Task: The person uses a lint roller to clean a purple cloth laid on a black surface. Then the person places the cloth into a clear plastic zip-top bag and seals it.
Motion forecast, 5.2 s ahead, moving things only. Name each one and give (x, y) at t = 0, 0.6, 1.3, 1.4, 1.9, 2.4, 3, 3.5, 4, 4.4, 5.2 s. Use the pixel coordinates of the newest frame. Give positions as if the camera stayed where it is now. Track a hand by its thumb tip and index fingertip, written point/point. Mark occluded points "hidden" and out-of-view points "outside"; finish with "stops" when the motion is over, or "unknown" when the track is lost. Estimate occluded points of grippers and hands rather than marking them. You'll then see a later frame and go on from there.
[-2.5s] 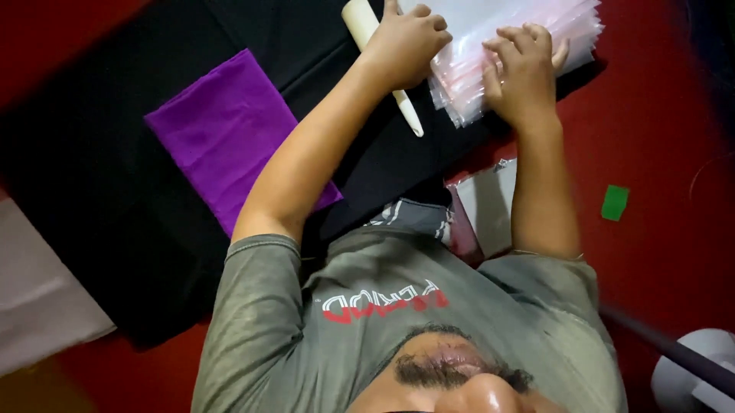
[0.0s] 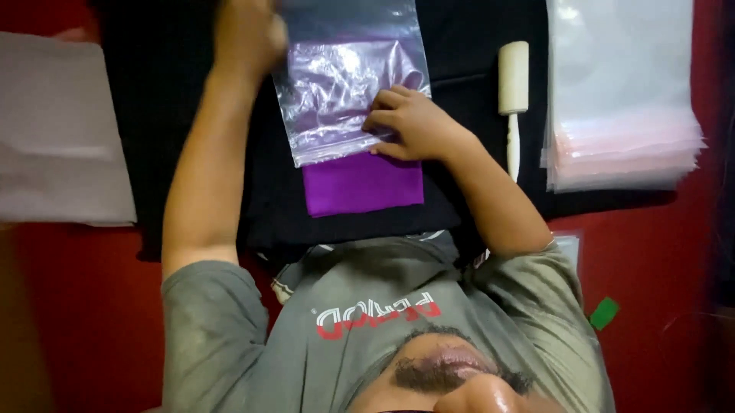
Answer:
clear plastic zip-top bag: (351, 67) (344, 66) (348, 57) (349, 55) (350, 51) (352, 49) (355, 23) (378, 18) (349, 23) stops
right hand: (368, 151)/(370, 130) (379, 145)/(379, 142) (421, 119)/(421, 112) (425, 105)/(421, 108) (389, 97)/(394, 93) (395, 99)/(405, 75) (402, 23)/(408, 17) (416, 20)/(408, 8) (415, 32)/(396, 6) (411, 47)/(394, 39) (414, 52)/(414, 53)

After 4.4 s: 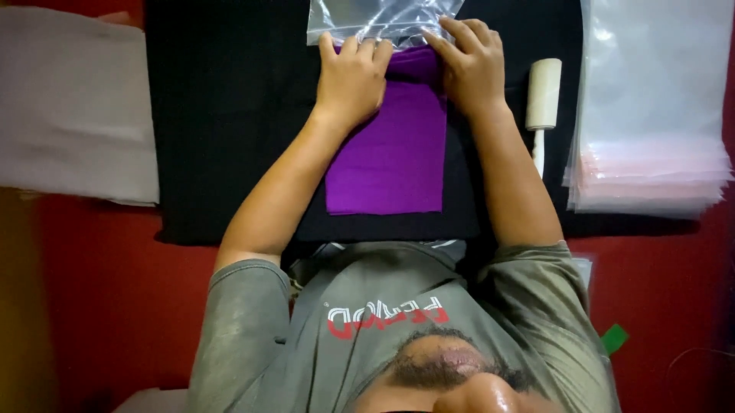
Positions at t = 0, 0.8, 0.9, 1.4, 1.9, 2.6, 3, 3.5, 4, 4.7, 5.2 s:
left hand: (378, 68)/(381, 52) (391, 51)/(374, 59) (391, 52)/(375, 57) (396, 58)/(379, 53) (397, 57)/(379, 53) (333, 50)/(338, 40) (349, 72)/(363, 61) (336, 64)/(327, 25) (322, 61)/(318, 42) (343, 65)/(327, 44) (338, 68)/(332, 59)
right hand: (445, 45)/(429, 35) (448, 50)/(448, 51) (439, 56)/(443, 43) (424, 59)/(436, 47) (419, 50)/(436, 46) (436, 57)/(441, 58) (436, 58)/(441, 58) (434, 58)/(440, 60) (434, 60)/(441, 61) (429, 58)/(442, 61) (451, 63)/(455, 60)

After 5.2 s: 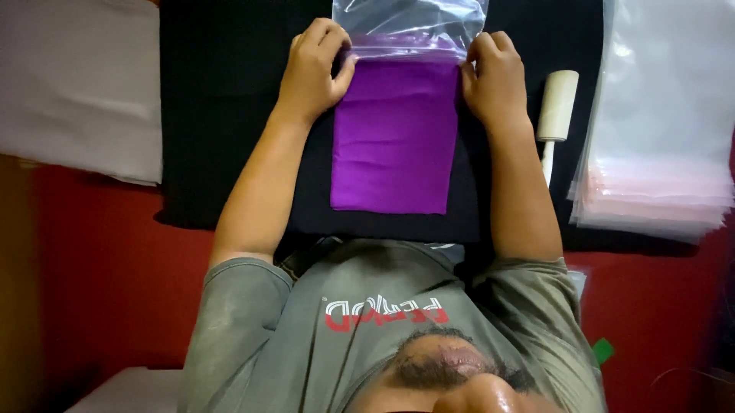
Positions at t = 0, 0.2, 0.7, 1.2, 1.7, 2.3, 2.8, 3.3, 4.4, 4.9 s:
clear plastic zip-top bag: (409, 22) (409, 24) (408, 27) (409, 34) (412, 40) (408, 36) (401, 37) (407, 41) (410, 33) (409, 31)
left hand: (354, 58)/(348, 49) (342, 40)/(347, 37) (327, 48)/(337, 16) (330, 53)/(337, 21) (328, 64)/(339, 31) (320, 42)/(322, 14) (329, 54)/(321, 28) (334, 64)/(333, 57) (403, 63)/(406, 57) (405, 65)/(406, 58)
right hand: (468, 64)/(473, 61) (474, 72)/(469, 72) (481, 54)/(488, 28) (480, 71)/(483, 43) (468, 82)/(480, 60) (482, 69)/(487, 48) (473, 67)/(479, 48) (476, 76)/(482, 53) (387, 117)/(419, 64) (411, 96)/(419, 58)

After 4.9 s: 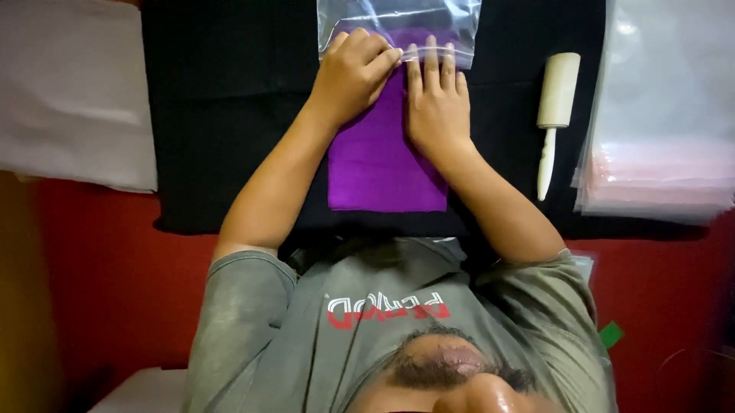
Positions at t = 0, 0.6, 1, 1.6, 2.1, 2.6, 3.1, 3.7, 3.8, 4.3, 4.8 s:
clear plastic zip-top bag: (400, 23) (400, 23) (404, 27) (399, 29) (405, 36) (405, 39) (400, 38) (403, 27) (402, 25) (401, 22) (399, 20)
left hand: (398, 59)/(398, 52) (378, 64)/(387, 50) (366, 54)/(378, 34) (331, 40)/outside (334, 58)/(318, 2) (336, 64)/(332, 20) (346, 68)/(336, 17) (385, 54)/(386, 48) (392, 53)/(383, 47) (395, 45)/(384, 43) (393, 39)/(386, 38)
right hand: (406, 90)/(412, 50) (459, 68)/(456, 57) (460, 76)/(461, 67) (467, 54)/(477, 42) (479, 72)/(490, 22) (479, 78)/(486, 28) (443, 86)/(456, 31) (443, 69)/(454, 43) (430, 76)/(442, 62) (399, 71)/(400, 25) (390, 75)/(402, 45)

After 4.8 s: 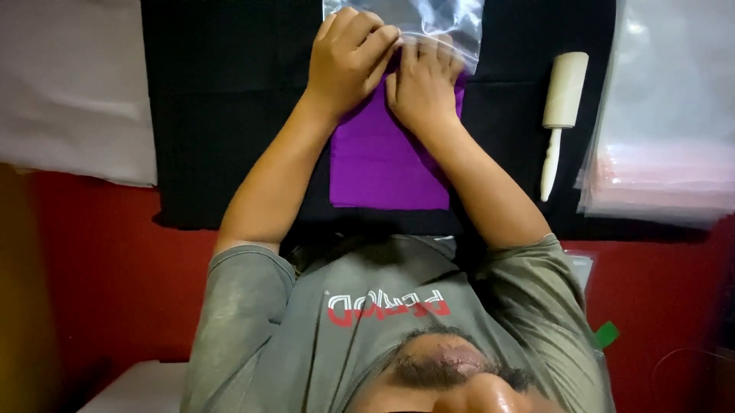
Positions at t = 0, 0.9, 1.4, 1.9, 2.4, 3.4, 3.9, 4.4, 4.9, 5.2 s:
right hand: (394, 73)/(406, 42) (408, 58)/(405, 61) (396, 72)/(397, 81) (394, 74)/(392, 87) (387, 100)/(409, 124) (377, 104)/(394, 58) (384, 98)/(396, 53) (370, 106)/(377, 61) (350, 108)/(354, 59) (352, 97)/(357, 27)

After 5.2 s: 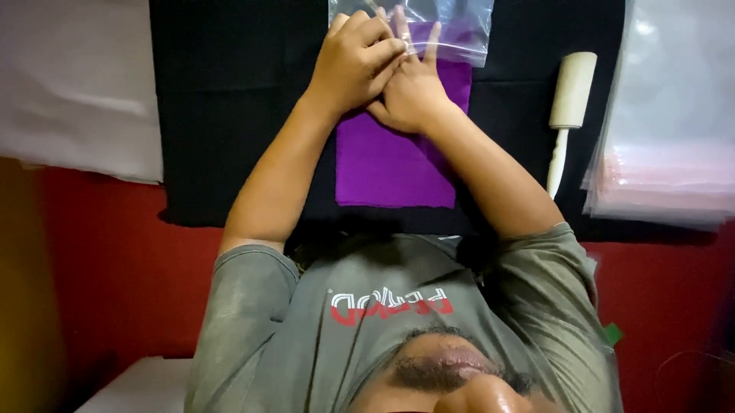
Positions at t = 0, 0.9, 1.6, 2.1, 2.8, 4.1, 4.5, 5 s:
clear plastic zip-top bag: (413, 19) (409, 29) (407, 36) (411, 41) (406, 36) (411, 36) (403, 37) (405, 43)
left hand: (407, 52)/(402, 47) (331, 9)/(317, 23) (335, 45)/(325, 34) (336, 53)/(325, 13) (400, 81)/(407, 56) (361, 40)/(346, 36) (328, 53)/(318, 22) (326, 61)/(324, 36)
right hand: (357, 96)/(363, 25) (487, 50)/(497, 14) (483, 67)/(484, 32) (486, 81)/(483, 42) (449, 86)/(448, 79) (476, 62)/(480, 58) (483, 66)/(488, 35) (485, 69)/(488, 42)

